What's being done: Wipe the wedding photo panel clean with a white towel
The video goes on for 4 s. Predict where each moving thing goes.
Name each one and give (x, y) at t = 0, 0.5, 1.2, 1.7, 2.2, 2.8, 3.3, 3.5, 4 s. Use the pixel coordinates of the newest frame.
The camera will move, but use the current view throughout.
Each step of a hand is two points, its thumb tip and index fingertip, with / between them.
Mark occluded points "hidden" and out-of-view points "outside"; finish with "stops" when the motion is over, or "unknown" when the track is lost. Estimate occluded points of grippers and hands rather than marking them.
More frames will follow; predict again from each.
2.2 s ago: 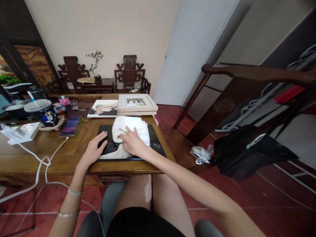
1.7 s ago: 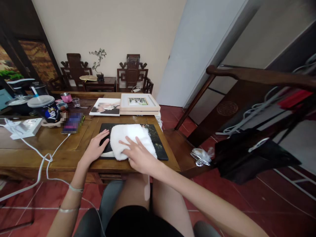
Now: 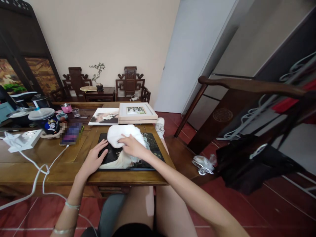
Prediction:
white towel: (126, 136) (146, 157) (140, 123) (169, 146) (183, 133) (154, 146) (153, 148) (153, 149) (148, 137)
wedding photo panel with folding stand: (129, 151) (128, 154) (124, 125) (144, 132) (127, 146) (128, 152) stops
left hand: (108, 150)/(111, 144) (88, 140)/(92, 137) (106, 145)/(110, 142) (115, 147)/(115, 142) (101, 145)/(102, 143) (105, 147)/(105, 146) (107, 152)/(101, 146) (107, 153)/(102, 147) (109, 152)/(108, 145)
right hand: (127, 146)/(116, 144) (143, 179)/(137, 179) (140, 144)/(141, 154) (169, 127)/(172, 121) (183, 133)/(190, 130) (161, 163)/(146, 160) (156, 164)/(141, 160) (155, 164)/(140, 161) (152, 150)/(140, 145)

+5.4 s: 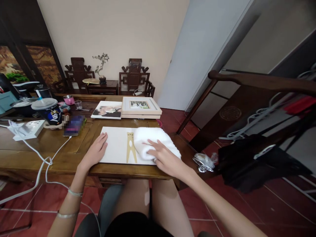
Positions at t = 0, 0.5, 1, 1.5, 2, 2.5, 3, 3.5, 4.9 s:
white towel: (155, 143) (153, 138) (156, 143) (157, 147) (154, 137) (157, 146) (149, 139) (150, 145) (133, 150)
right hand: (160, 160)/(146, 157) (160, 151)/(146, 149) (161, 159)/(147, 156) (168, 164)/(151, 161) (156, 152)/(144, 148) (169, 164)/(152, 161) (148, 153)/(136, 147) (155, 160)/(140, 157) (133, 166)/(121, 165)

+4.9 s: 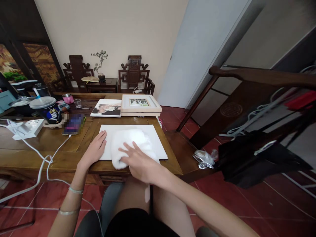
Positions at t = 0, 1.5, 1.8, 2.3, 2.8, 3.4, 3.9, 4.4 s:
white towel: (133, 147) (130, 131) (116, 145) (127, 126) (125, 125) (158, 149) (149, 125) (157, 145)
left hand: (106, 141)/(108, 133) (106, 138)/(106, 131) (95, 132)/(99, 125) (109, 140)/(109, 134) stops
right hand: (133, 164)/(121, 163) (124, 144)/(116, 140) (116, 161)/(107, 162) (125, 135)/(117, 134) (123, 130)/(115, 129) (165, 166)/(149, 164) (152, 134)/(141, 134) (165, 161)/(149, 160)

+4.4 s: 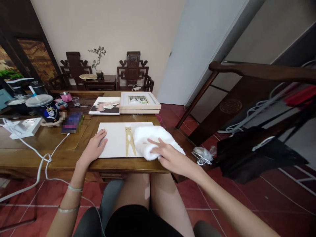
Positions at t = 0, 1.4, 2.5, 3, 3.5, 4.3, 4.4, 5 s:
white towel: (156, 142) (154, 140) (152, 136) (150, 129) (152, 140) (139, 121) (145, 121) (128, 120)
right hand: (164, 158)/(148, 158) (166, 154)/(152, 156) (161, 148)/(146, 150) (152, 142)/(140, 140) (164, 153)/(149, 155) (138, 127)/(129, 125) (145, 127)/(135, 126) (124, 126)/(116, 126)

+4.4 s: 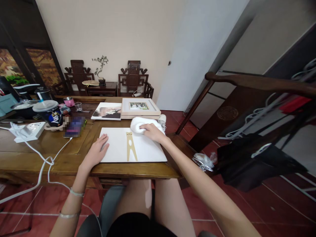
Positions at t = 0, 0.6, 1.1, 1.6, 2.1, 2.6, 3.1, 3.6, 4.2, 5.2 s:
white towel: (146, 126) (130, 126) (149, 128) (142, 130) (146, 161) (134, 131) (137, 154) (132, 130) (133, 152) (131, 152)
right hand: (146, 132)/(137, 131) (126, 131)/(118, 131) (147, 134)/(138, 133) (138, 138)/(130, 135) (153, 183)/(137, 184) (132, 140)/(122, 138) (132, 173)/(122, 169) (127, 140)/(120, 137) (133, 170)/(122, 168) (129, 167)/(120, 166)

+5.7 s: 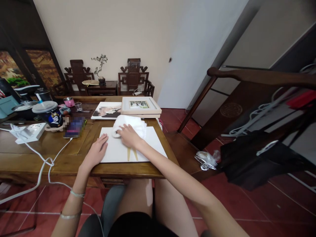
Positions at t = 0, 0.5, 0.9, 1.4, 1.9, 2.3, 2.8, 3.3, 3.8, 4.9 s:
white towel: (129, 127) (130, 149) (128, 132) (130, 154) (119, 127) (128, 125) (157, 143) (148, 128) (156, 143) (158, 147)
right hand: (124, 137)/(118, 134) (135, 165)/(123, 166) (119, 144)/(114, 140) (129, 171)/(120, 172) (115, 132)/(108, 131) (126, 131)/(118, 129) (164, 158)/(150, 159) (146, 137)/(140, 137) (159, 157)/(152, 158) (163, 160)/(157, 164)

